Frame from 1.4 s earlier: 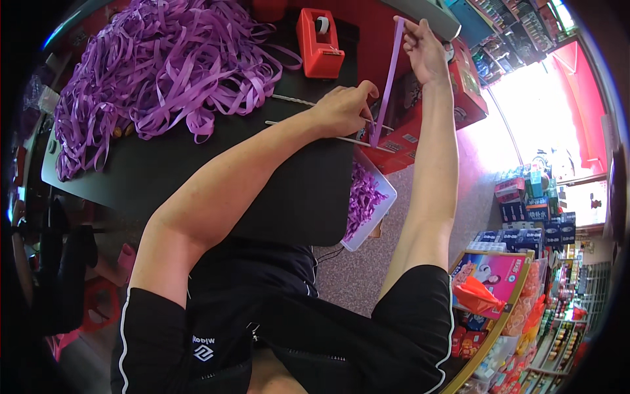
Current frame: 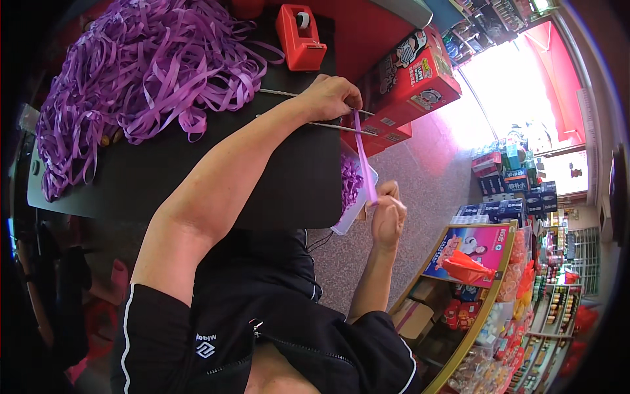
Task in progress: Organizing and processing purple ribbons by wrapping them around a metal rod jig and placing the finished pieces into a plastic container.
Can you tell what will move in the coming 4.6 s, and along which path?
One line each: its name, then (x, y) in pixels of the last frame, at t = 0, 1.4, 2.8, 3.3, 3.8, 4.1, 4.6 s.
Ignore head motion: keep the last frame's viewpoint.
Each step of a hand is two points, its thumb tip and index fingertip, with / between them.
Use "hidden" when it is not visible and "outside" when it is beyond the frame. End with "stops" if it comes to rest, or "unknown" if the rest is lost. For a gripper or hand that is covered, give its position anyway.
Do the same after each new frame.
purple ribbon: (362, 156) (351, 127) (358, 127) hidden hidden hidden (357, 123)
left hand: (346, 110)/(355, 105) (346, 109)/(357, 95) (353, 84)/(367, 96) (358, 84)/(387, 103) (358, 88)/(382, 104) (356, 87)/(387, 107) (344, 78)/(380, 94)
right hand: (390, 205)/(371, 202) (376, 141)/(351, 145) (327, 27)/(324, 41) (333, 28)/(338, 36) (326, 50)/(326, 57) stops

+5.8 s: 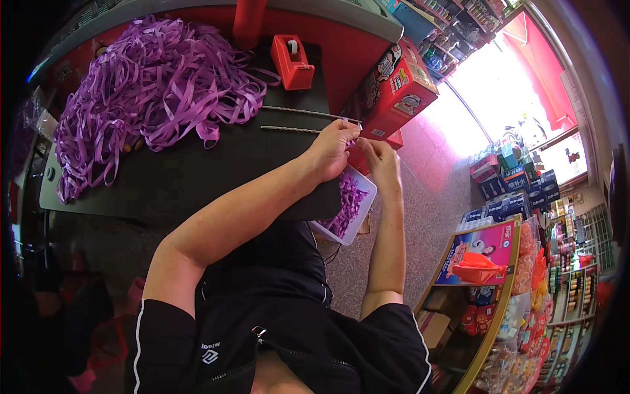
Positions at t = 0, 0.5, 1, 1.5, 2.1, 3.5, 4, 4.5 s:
purple ribbon: (350, 141) (349, 134) (347, 131) (346, 131) (343, 124) (345, 131) stops
left hand: (359, 129)/(355, 127) (363, 129)/(358, 128) (344, 108)/(353, 115) (341, 107)/(353, 113) (339, 107)/(350, 114) (334, 106)/(346, 113) (334, 106)/(345, 113) unknown
right hand: (368, 140)/(366, 138) (369, 123)/(362, 127) (362, 126)/(359, 129) (350, 128)/(351, 134) (347, 126)/(344, 132) (338, 134)/(329, 128) (347, 133)/(336, 130) (364, 121)/(348, 132)

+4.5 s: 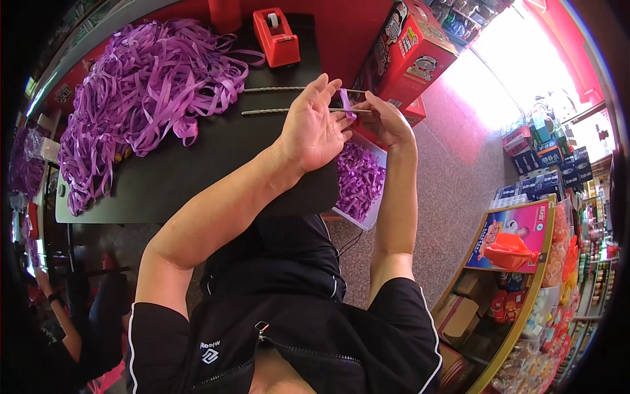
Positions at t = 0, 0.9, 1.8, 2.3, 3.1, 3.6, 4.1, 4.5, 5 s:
right hand: (370, 91)/(354, 105) (341, 105)/(334, 105) (341, 98)/(357, 100) (357, 100)/(362, 104) (351, 96)/(350, 108) (340, 93)/(337, 94) (367, 100)/(362, 106) (351, 118)/(350, 124) (346, 92)/(344, 93)

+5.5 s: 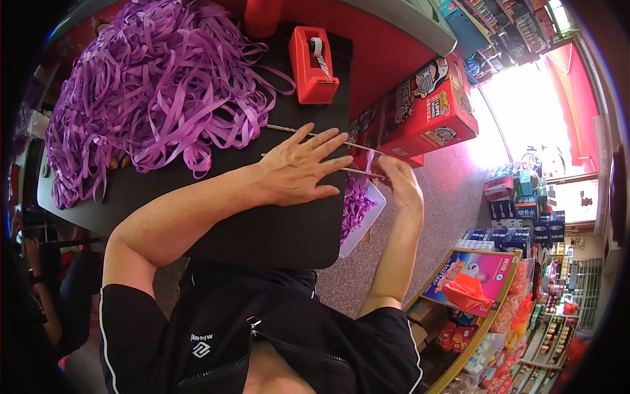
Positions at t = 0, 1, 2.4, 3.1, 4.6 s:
right hand: (378, 160)/(374, 162) (381, 152)/(375, 151) (385, 199)/(395, 196) (251, 85)/(249, 76) (309, 103)/(305, 84)

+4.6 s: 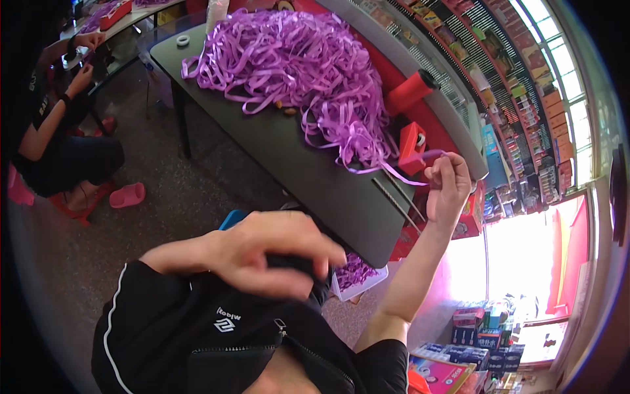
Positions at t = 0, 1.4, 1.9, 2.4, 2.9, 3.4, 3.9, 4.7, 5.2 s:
purple ribbon: (406, 178) (422, 300) (422, 322) (402, 312) (370, 310) (413, 287) (413, 218) (403, 217) (397, 214)
left hand: (306, 283)/(322, 265) (386, 292)/(403, 280) (378, 317)/(392, 310) (367, 304)/(369, 306) (370, 309)/(369, 308) (421, 272)/(420, 273) (423, 213)/(420, 212) (412, 210)/(409, 207) (410, 207)/(407, 204)
right hand: (448, 160)/(448, 153) (474, 312)/(471, 307) (463, 327)/(459, 327) (438, 322)/(439, 318) (378, 311)/(374, 307) (417, 284)/(420, 279) (410, 224)/(411, 221) (407, 218)/(409, 212) (386, 221)/(383, 219)

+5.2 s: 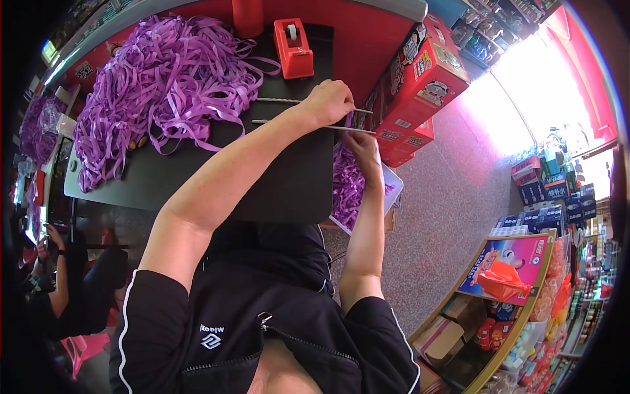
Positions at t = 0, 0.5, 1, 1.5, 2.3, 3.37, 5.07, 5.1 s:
purple ribbon: (348, 123) (345, 153) (344, 151) (338, 155) (358, 195) (362, 83) (361, 144) (362, 142)
right hand: (345, 137)/(343, 136) (336, 192)/(337, 191) (333, 199)/(337, 197) (327, 206)/(328, 200) (352, 285)/(357, 269) (380, 30)/(363, 31) (389, 197)/(371, 174) (394, 188)/(374, 164)

